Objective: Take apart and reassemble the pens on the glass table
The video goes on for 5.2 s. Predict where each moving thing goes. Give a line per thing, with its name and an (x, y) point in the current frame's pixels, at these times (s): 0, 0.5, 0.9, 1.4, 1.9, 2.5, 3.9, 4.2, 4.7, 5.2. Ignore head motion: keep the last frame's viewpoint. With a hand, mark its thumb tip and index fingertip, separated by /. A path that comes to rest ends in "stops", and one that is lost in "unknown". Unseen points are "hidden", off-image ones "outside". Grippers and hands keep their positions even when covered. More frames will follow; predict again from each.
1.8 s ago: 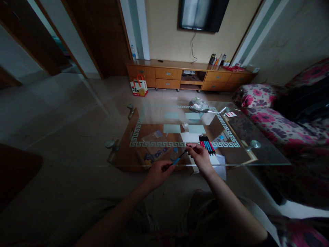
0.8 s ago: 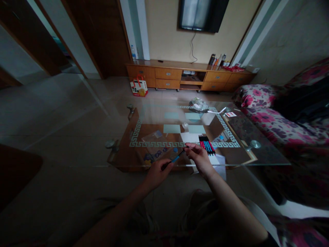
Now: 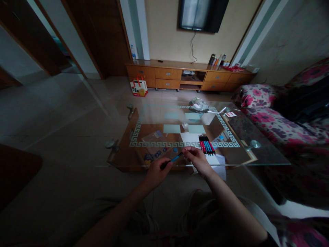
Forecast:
blue and black pen: (174, 159) (174, 160) (174, 162) (174, 163) (174, 163) (173, 163) (168, 162) (168, 162) (168, 161) (169, 159)
right hand: (184, 151)/(183, 152) (183, 151)/(184, 156) (183, 153)/(187, 158) (183, 153)/(188, 162) (183, 155)/(188, 163) (181, 157)/(184, 165) (190, 157)/(195, 147) (190, 157)/(195, 148) (187, 150)/(185, 150) (182, 154)/(182, 152)

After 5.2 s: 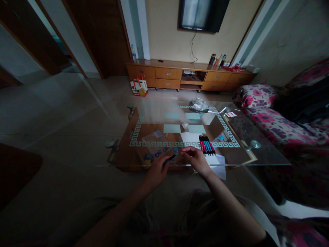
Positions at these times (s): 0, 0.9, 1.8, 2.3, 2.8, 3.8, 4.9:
right hand: (182, 154)/(182, 151) (180, 157)/(180, 155) (178, 160)/(177, 157) (178, 159)/(177, 159) (178, 158)/(178, 163) (179, 157)/(179, 159) (179, 157)/(181, 163)

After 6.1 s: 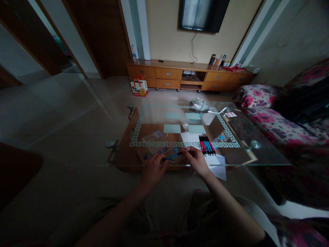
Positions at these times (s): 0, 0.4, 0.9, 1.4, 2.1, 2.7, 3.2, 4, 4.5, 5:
blue and black pen: (171, 157) (170, 157) (166, 157) (166, 158) (166, 158) (166, 159) (166, 159) (177, 158) (201, 138) (213, 143)
left hand: (167, 161)/(166, 159) (166, 161)/(164, 158) (165, 159)/(162, 154) (162, 160)/(163, 155) (162, 161)/(163, 154) (163, 160)/(163, 154) (163, 160)/(162, 153) (173, 168)/(175, 168) (178, 177)/(178, 177) (177, 177)/(177, 179)
right hand: (183, 151)/(183, 154) (183, 151)/(184, 155) (178, 157)/(180, 159) (177, 161)/(177, 161) (176, 161)/(177, 161) (176, 162)/(177, 161) (176, 162)/(177, 162) (184, 151)/(184, 150) (200, 141)/(200, 137) (217, 147)/(215, 143)

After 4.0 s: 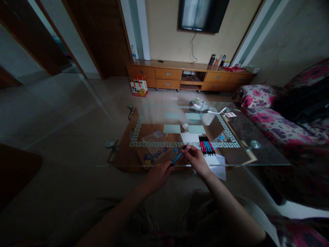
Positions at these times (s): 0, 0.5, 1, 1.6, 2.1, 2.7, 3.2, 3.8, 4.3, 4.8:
blue and black pen: (177, 158) (200, 138) (212, 143) (212, 144) hidden hidden hidden hidden hidden hidden
bunch of red and blue pens: (207, 145) (207, 145) (207, 145) (207, 145) (207, 145) (207, 143) (208, 141) (180, 141) (181, 143) (174, 140)
left hand: (173, 168)/(174, 169) (178, 178)/(177, 177) (177, 178)/(177, 179) (178, 178)/(177, 179) (175, 175)/(174, 176) (180, 163)/(179, 164) (181, 157)/(182, 158) (180, 155)/(181, 144) (179, 153)/(179, 147) unknown
right hand: (184, 151)/(183, 150) (200, 142)/(200, 138) (216, 147)/(214, 143) (215, 147)/(214, 144) (211, 144)/(218, 142) (201, 147)/(216, 141) (204, 148)/(209, 143) (174, 136)/(174, 139) (171, 143)/(171, 141) (168, 140)/(168, 142)

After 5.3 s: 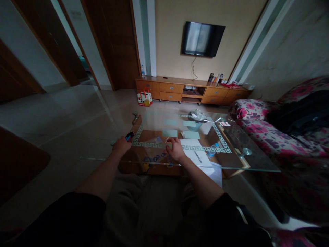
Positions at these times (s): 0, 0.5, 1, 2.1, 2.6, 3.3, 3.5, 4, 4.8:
left hand: (131, 143)/(127, 140) (133, 142)/(124, 140) (132, 139)/(125, 139) (163, 147)/(166, 148) (165, 148)/(166, 147) (164, 147)/(166, 146) (164, 148)/(169, 146) (166, 149)/(167, 148) (166, 149)/(166, 149)
right hand: (168, 146)/(167, 142) (173, 153)/(171, 147) (175, 149)/(174, 142) (176, 145)/(174, 144) (177, 146)/(178, 148) (176, 143)/(176, 149) (176, 143)/(176, 150) (173, 146)/(173, 152) (173, 149)/(172, 151)

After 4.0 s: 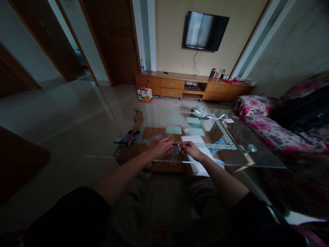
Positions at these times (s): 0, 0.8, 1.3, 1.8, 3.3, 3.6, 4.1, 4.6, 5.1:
right hand: (179, 143)/(179, 149) (179, 147)/(178, 148) (180, 142)/(181, 149) (180, 145)/(180, 149) (189, 147)/(186, 146) (190, 148)/(187, 147) (190, 149)/(187, 146) (184, 142)/(183, 140) (177, 147)/(176, 146)

